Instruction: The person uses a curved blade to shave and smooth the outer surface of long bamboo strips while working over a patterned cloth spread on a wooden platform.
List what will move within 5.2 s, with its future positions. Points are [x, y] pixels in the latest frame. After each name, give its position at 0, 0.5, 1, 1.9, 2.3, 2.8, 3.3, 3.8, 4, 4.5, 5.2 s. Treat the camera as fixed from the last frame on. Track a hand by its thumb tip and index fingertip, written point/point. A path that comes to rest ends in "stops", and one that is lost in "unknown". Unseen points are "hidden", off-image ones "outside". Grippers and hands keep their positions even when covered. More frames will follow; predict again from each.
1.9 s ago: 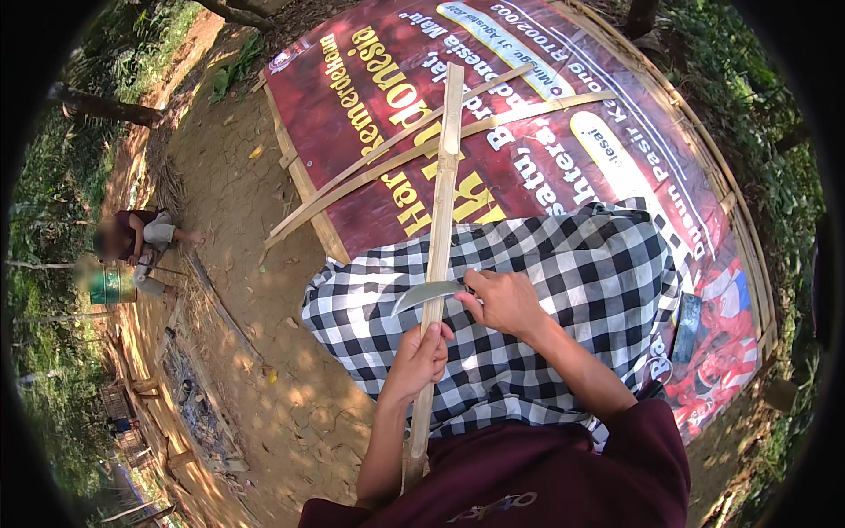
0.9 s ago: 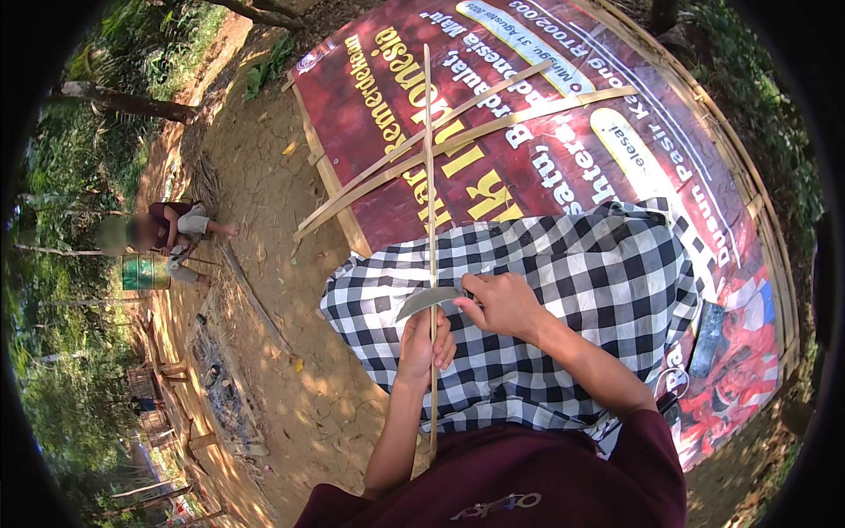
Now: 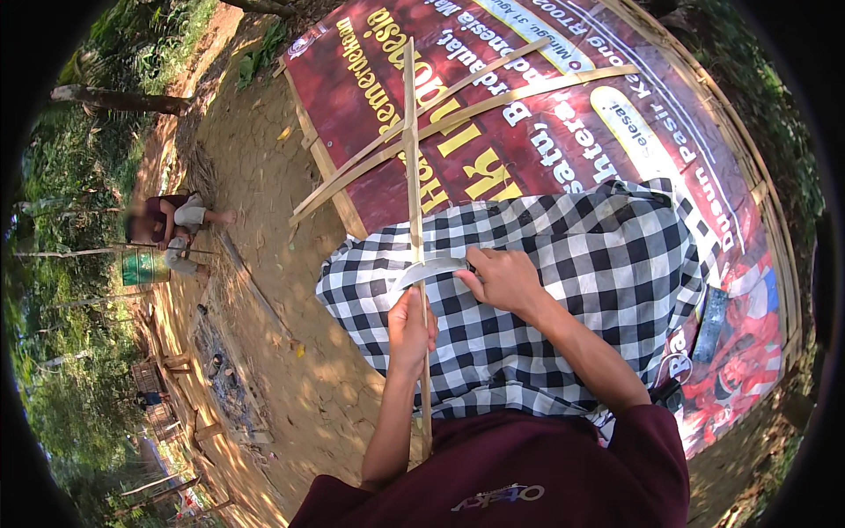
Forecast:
long bamboo strip: [417, 243] [422, 241] [428, 246] [453, 249] [442, 241] [443, 231] [457, 220] [447, 216] [442, 220] [448, 231] [462, 241]
curved knife with pale handle: [456, 264] [449, 267] [455, 254] [481, 220] [463, 224] [467, 241] [473, 242] [470, 244] [472, 245] [476, 213] [483, 214]
left hand: [411, 286]/[428, 306] [414, 282]/[432, 301] [421, 278]/[438, 299] [444, 309]/[456, 327] [431, 297]/[448, 318] [432, 302]/[448, 323] [435, 310]/[451, 333] [428, 303]/[446, 327] [425, 306]/[439, 329] [435, 308]/[445, 333] [441, 314]/[450, 339]
right hand: [456, 274]/[477, 264] [455, 282]/[468, 283] [456, 266]/[480, 259] [470, 245]/[492, 242] [464, 235]/[487, 234] [471, 254]/[490, 247] [477, 250]/[496, 244] [476, 246]/[495, 243] [474, 255]/[494, 249] [483, 224]/[500, 229] [483, 224]/[501, 226]

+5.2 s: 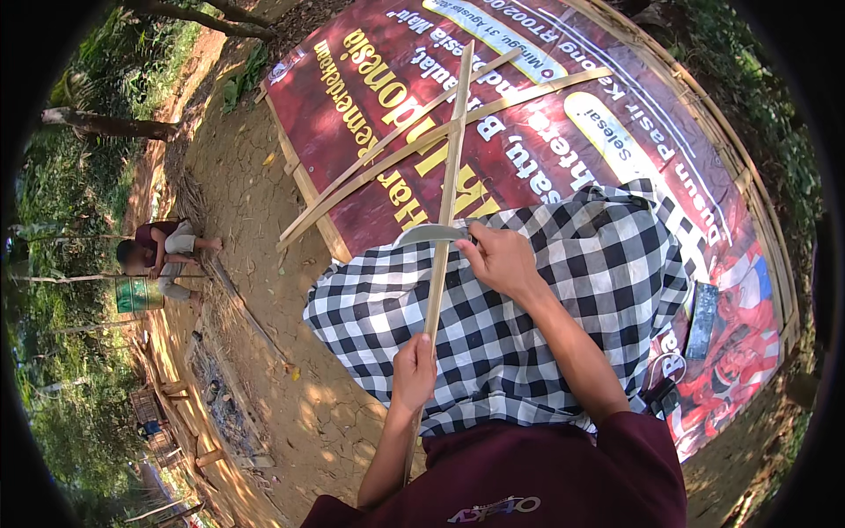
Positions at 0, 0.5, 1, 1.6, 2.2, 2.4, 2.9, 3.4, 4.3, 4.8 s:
long bamboo strip: [440, 260] [431, 273] [432, 266] [432, 261] [459, 271] [461, 273] [446, 274] [471, 279] [406, 303] [394, 385]
curved knife with pale handle: [458, 232] [461, 231] [452, 248] [509, 182] [518, 201] [515, 204] [523, 203] [543, 195] [499, 218] [477, 233]
left hand: [423, 333]/[434, 357] [414, 348]/[423, 373] [413, 339]/[421, 365] [411, 349]/[419, 375] [426, 352]/[425, 373] [429, 350]/[427, 371] [418, 352]/[418, 374] [435, 355]/[432, 373] [414, 365]/[410, 368] [420, 349]/[402, 337]
right hand: [458, 242]/[478, 242] [463, 246]/[480, 252] [463, 233]/[481, 235] [501, 188]/[503, 205] [488, 214]/[491, 217] [489, 213]/[496, 221] [497, 202]/[501, 203] [514, 197]/[518, 209] [483, 225]/[495, 219] [476, 242]/[474, 226]

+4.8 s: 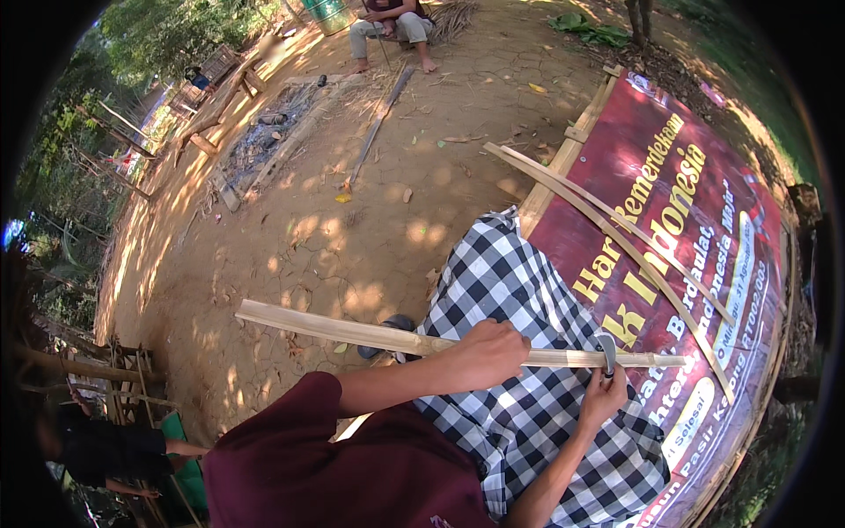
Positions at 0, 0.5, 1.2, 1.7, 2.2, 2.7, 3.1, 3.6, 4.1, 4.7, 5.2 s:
long bamboo strip: [449, 348] [504, 186] [504, 157] [477, 131] [473, 120] [490, 81] [495, 80] [460, 178] [527, 212] [557, 326] [539, 330]
curved knife with pale handle: [609, 362] [641, 352] [612, 341] [594, 339] [588, 341] [568, 399] [542, 406] [511, 414] stops
long straight knife with brown handle: hidden hidden [86, 406] [86, 406] [86, 406] [86, 406] [86, 406] [177, 362] [630, 364] [618, 372] [599, 361]
left hand: [516, 371]/[517, 348] [542, 357]/[537, 302] [539, 158]/[557, 221] [519, 140]/[535, 198] [526, 155]/[536, 202] [550, 147]/[560, 196] [555, 157]/[568, 202] [487, 172]/[508, 216] [456, 147]/[473, 182] [500, 358]/[500, 351] [487, 362]/[473, 354]
right hand: [602, 365]/[615, 358] [623, 346]/[629, 352] [604, 355]/[616, 339] [593, 355]/[601, 333] [586, 360]/[592, 338] [558, 405]/[563, 395] [432, 396]/[433, 369] [182, 379]/[192, 364] [592, 372]/[578, 369] [584, 377]/[571, 368] [564, 375]/[549, 374]

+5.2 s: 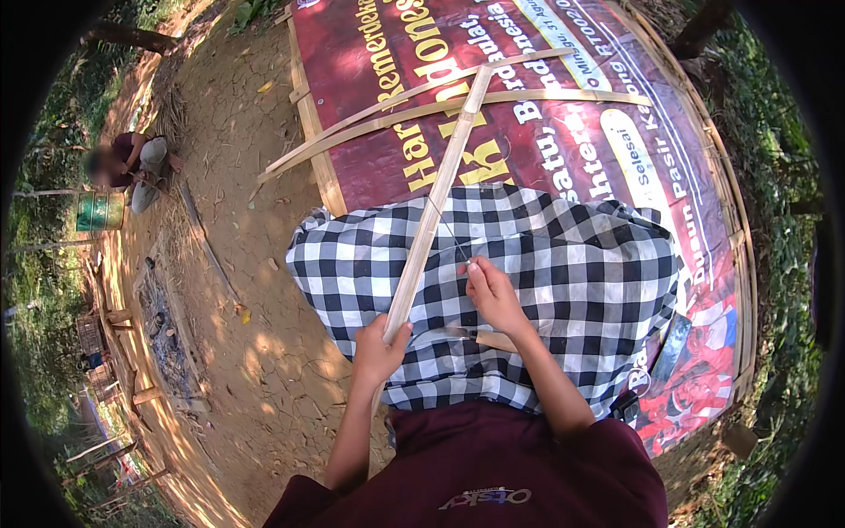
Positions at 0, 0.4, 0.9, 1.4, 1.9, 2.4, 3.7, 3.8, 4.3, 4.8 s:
long bamboo strip: [417, 257] [431, 235] [435, 234] [427, 224] [421, 225] [424, 224] [474, 215] [474, 213] [462, 219] [507, 224]
long straight knife with brown handle: [456, 242] [425, 286] [478, 225] [428, 296] [469, 248] [418, 294] [455, 259] [456, 259] [520, 180] [557, 129]
left hand: [409, 326]/[397, 331] [414, 302]/[414, 324] [407, 319]/[420, 349] [408, 305]/[420, 336] [397, 311]/[414, 343] [404, 302]/[417, 334] [437, 327]/[438, 355] [438, 326]/[437, 351] [429, 330]/[434, 355] [447, 349]/[451, 378]
right hand: [471, 265]/[463, 277] [455, 296]/[467, 297] [495, 240]/[510, 247] [452, 303]/[475, 297] [492, 266]/[508, 274] [446, 293]/[474, 288] [479, 271]/[512, 263] [483, 265]/[514, 257] [539, 200]/[560, 212] [574, 145]/[589, 159]

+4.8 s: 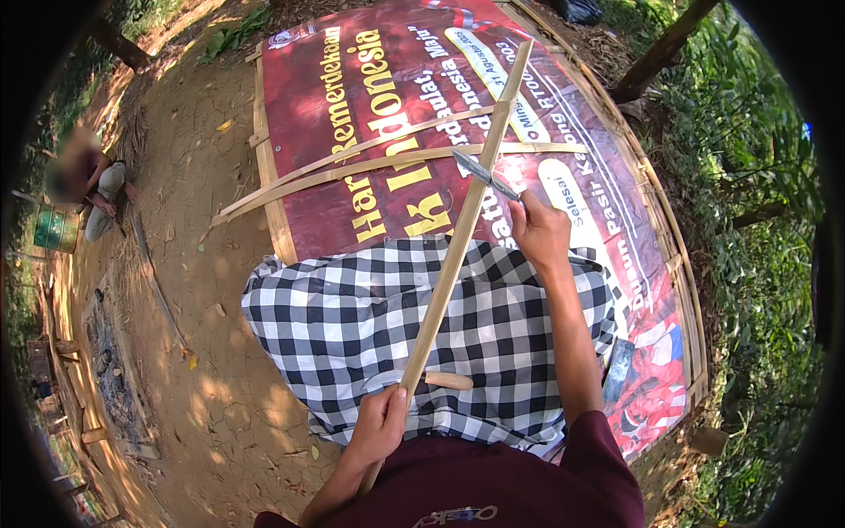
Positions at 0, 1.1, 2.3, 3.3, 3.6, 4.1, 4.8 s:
long bamboo strip: [450, 271] [470, 266] [479, 266] [487, 267] [464, 257] [474, 252] [495, 258]
long straight knife with brown handle: [496, 183] [533, 164] [535, 138] [551, 144] [509, 173] [572, 139] [618, 130]
left hand: [400, 388]/[405, 415] [410, 398]/[414, 425] [410, 400]/[414, 427] [415, 396]/[416, 421] [402, 381]/[405, 409] [397, 393]/[402, 421] [407, 390]/[400, 407]
right hand: [512, 196]/[526, 208] [538, 183]/[550, 199] [544, 154]/[561, 169] [559, 162]/[567, 176] [526, 191]/[529, 210] [582, 157]/[584, 170] [592, 141]/[582, 146]

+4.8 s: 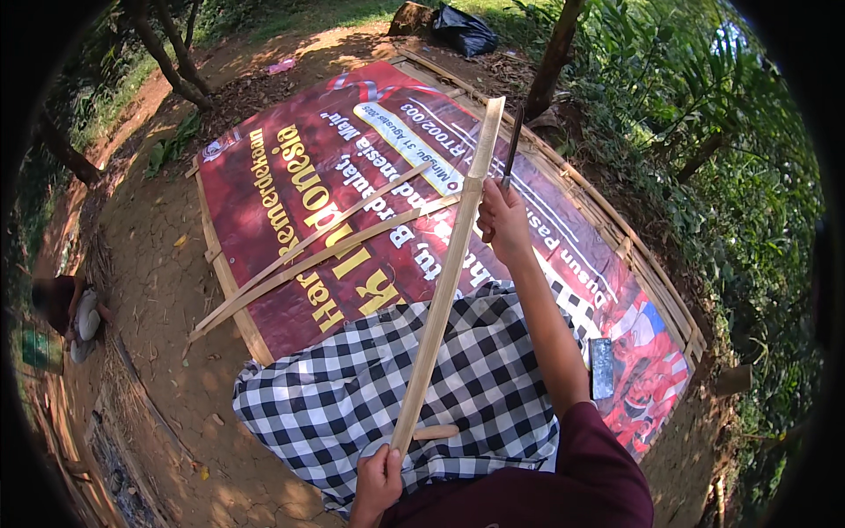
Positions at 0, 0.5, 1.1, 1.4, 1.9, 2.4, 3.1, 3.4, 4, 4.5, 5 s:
long bamboo strip: [438, 314] [434, 317] [442, 317] [454, 314] [327, 371] [292, 383] [302, 367] [334, 352] [353, 344] stops
curved knife with pale handle: [416, 433] [416, 433] [416, 433] [416, 433] [416, 433] [413, 434] [479, 249] [489, 264] stops
long straight knife with brown handle: [511, 158] [514, 160] [538, 163] [553, 158] [520, 170] [398, 426] [479, 238] [408, 267] [368, 393] [365, 378] [369, 382]
left hand: [395, 449]/[395, 466] [393, 449]/[388, 465] [395, 451]/[395, 468] [400, 454]/[408, 474] [338, 460]/[358, 478] [308, 446]/[331, 462] [319, 435]/[339, 452] [340, 422]/[360, 438] [358, 400]/[372, 413] [358, 402]/[371, 415] [359, 407]/[373, 419]
right hand: [490, 179]/[483, 187] [477, 186]/[483, 192] [488, 183]/[493, 197] [504, 169]/[509, 185] [501, 195]/[516, 208] [430, 439]/[432, 422] [486, 249]/[497, 243] [432, 287]/[441, 290] [389, 394]/[399, 385] [384, 380]/[402, 368] [389, 385]/[404, 374]

